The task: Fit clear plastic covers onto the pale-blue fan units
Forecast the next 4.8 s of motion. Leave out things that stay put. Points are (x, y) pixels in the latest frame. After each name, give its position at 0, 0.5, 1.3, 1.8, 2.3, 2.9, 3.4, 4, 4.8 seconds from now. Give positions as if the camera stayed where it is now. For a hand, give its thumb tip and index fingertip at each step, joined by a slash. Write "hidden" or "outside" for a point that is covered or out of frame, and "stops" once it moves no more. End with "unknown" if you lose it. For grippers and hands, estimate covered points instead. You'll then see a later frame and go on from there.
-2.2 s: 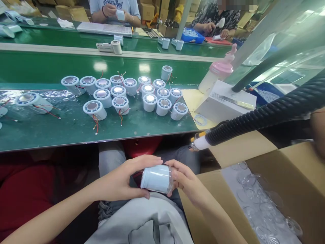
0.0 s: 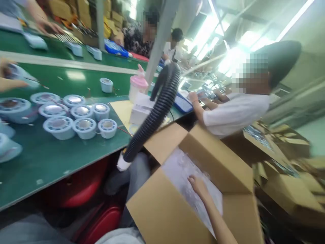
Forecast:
pale-blue fan unit: (101, 96) (103, 86) stops
clear plastic cover: (102, 98) (103, 88) stops
pale-blue fan unit: outside outside outside outside (61, 237) (70, 237) outside outside outside
clear plastic cover: hidden hidden (93, 213) (96, 205) (97, 211) (86, 227) (84, 237) (84, 243) outside

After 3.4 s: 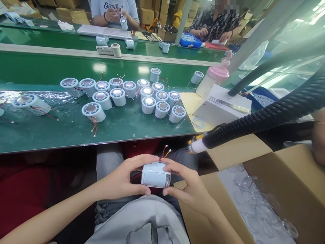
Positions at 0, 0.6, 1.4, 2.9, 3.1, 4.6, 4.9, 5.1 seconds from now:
pale-blue fan unit: (154, 175) (156, 178) (157, 181) (180, 154) (178, 153) hidden (164, 157) (171, 166)
clear plastic cover: (161, 176) (163, 180) (164, 183) (183, 159) (182, 159) hidden hidden hidden
clear plastic cover: hidden hidden hidden hidden hidden hidden (284, 221) (267, 215)
left hand: (152, 193)/(158, 159) (150, 198)/(160, 162) (148, 199)/(162, 165) (186, 160)/(191, 137) (184, 159)/(188, 137) unknown
right hand: (163, 190)/(162, 170) (165, 190)/(164, 169) (170, 165)/(165, 174) (181, 149)/(172, 157) (181, 148)/(171, 157) (263, 202)/(262, 198) (282, 207)/(277, 225) (297, 217)/(255, 211)

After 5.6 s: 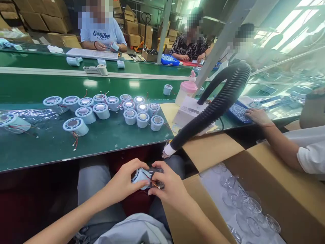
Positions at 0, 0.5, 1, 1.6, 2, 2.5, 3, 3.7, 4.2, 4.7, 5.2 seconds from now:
pale-blue fan unit: (142, 179) (141, 179) (141, 185) (141, 187) (145, 176) (167, 160) (160, 163) (151, 188) (148, 191) (149, 192) (147, 188)
clear plastic cover: (156, 179) (150, 182) (150, 188) (151, 190) (154, 180) (165, 166) (161, 170) (158, 191) (156, 194) (157, 195) (154, 190)
left hand: (148, 182)/(151, 172) (145, 196)/(150, 170) (141, 207)/(148, 171) (138, 209)/(147, 172) (143, 193)/(149, 160) (158, 162)/(161, 148) (150, 171)/(155, 152) (143, 209)/(152, 173) (142, 212)/(152, 176) (141, 213)/(152, 179) (144, 200)/(151, 173)
right hand: (150, 190)/(152, 188) (155, 173)/(157, 181) (152, 203)/(152, 180) (152, 196)/(151, 178) (157, 187)/(157, 172) (168, 172)/(168, 162) (161, 178)/(164, 165) (160, 200)/(159, 179) (161, 181)/(159, 183) (162, 176)/(153, 206) (161, 193)/(159, 174)

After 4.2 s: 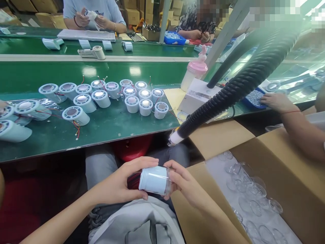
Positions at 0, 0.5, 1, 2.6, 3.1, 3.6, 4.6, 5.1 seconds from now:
pale-blue fan unit: (154, 180) (154, 181) (152, 177) (104, 41) (127, 74) stops
clear plastic cover: (161, 182) (162, 182) (159, 178) hidden (127, 76) stops
pale-blue fan unit: (141, 86) (141, 86) (141, 86) (141, 86) (137, 80) (130, 94) (147, 173) (147, 176)
clear plastic cover: hidden hidden hidden hidden hidden (228, 166) (155, 175) (154, 178)
left hand: (148, 198)/(157, 164) (147, 199)/(157, 168) (150, 187)/(155, 161) (123, 66)/(121, 63) (146, 75)/(144, 75) (136, 94)/(140, 102) (149, 191)/(154, 163) (144, 186)/(151, 159)
right hand: (167, 169)/(164, 171) (166, 164)/(159, 192) (167, 180)/(164, 162) (280, 74)/(274, 83) (271, 128)/(259, 122) (241, 163)/(215, 160) (156, 169)/(169, 178) (157, 192)/(153, 174)

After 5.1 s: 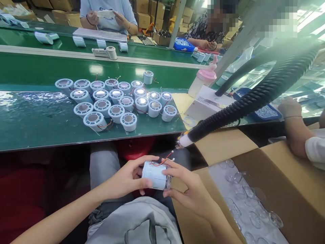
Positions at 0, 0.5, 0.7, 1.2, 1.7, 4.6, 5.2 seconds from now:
pale-blue fan unit: (154, 176) (154, 179) (154, 180) (154, 181) (155, 182) (176, 75) (176, 75)
clear plastic cover: (162, 178) (162, 180) (163, 181) (162, 182) (163, 184) (176, 77) (176, 77)
pale-blue fan unit: (166, 99) (166, 99) (166, 99) (166, 99) (166, 99) (143, 150) (148, 170)
clear plastic cover: hidden hidden hidden hidden hidden (176, 177) (161, 177)
left hand: (154, 184)/(159, 159) (153, 201)/(160, 162) (152, 201)/(160, 163) (149, 203)/(159, 164) (149, 202)/(160, 166) (151, 128)/(153, 145) (156, 182)/(157, 160)
right hand: (164, 191)/(161, 174) (164, 197)/(164, 170) (165, 196)/(164, 170) (168, 181)/(164, 172) (170, 164)/(158, 178) (172, 198)/(169, 173) (164, 172)/(164, 185)

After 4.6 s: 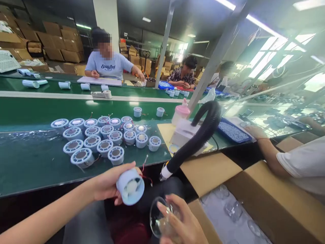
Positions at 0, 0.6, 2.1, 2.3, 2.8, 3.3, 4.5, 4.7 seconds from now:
pale-blue fan unit: (131, 186) (135, 213) (153, 201) (159, 190) (157, 186) (157, 187) (145, 206) (144, 209)
clear plastic cover: (164, 218) (146, 219) (158, 207) (163, 194) (161, 190) (162, 194) (157, 214) (155, 214)
left hand: (136, 163)/(140, 180) (141, 227)/(143, 198) (151, 202)/(153, 181) (159, 186)/(159, 172) (158, 182)/(156, 170) (159, 183)/(159, 177) (146, 196)/(148, 194) (147, 205)/(150, 197)
right hand: outside/(156, 213) (149, 212)/(149, 230) (161, 213)/(163, 197) (166, 201)/(167, 189) (165, 195)/(164, 184) (167, 197)/(165, 188) (167, 208)/(163, 201) (163, 212)/(161, 202)

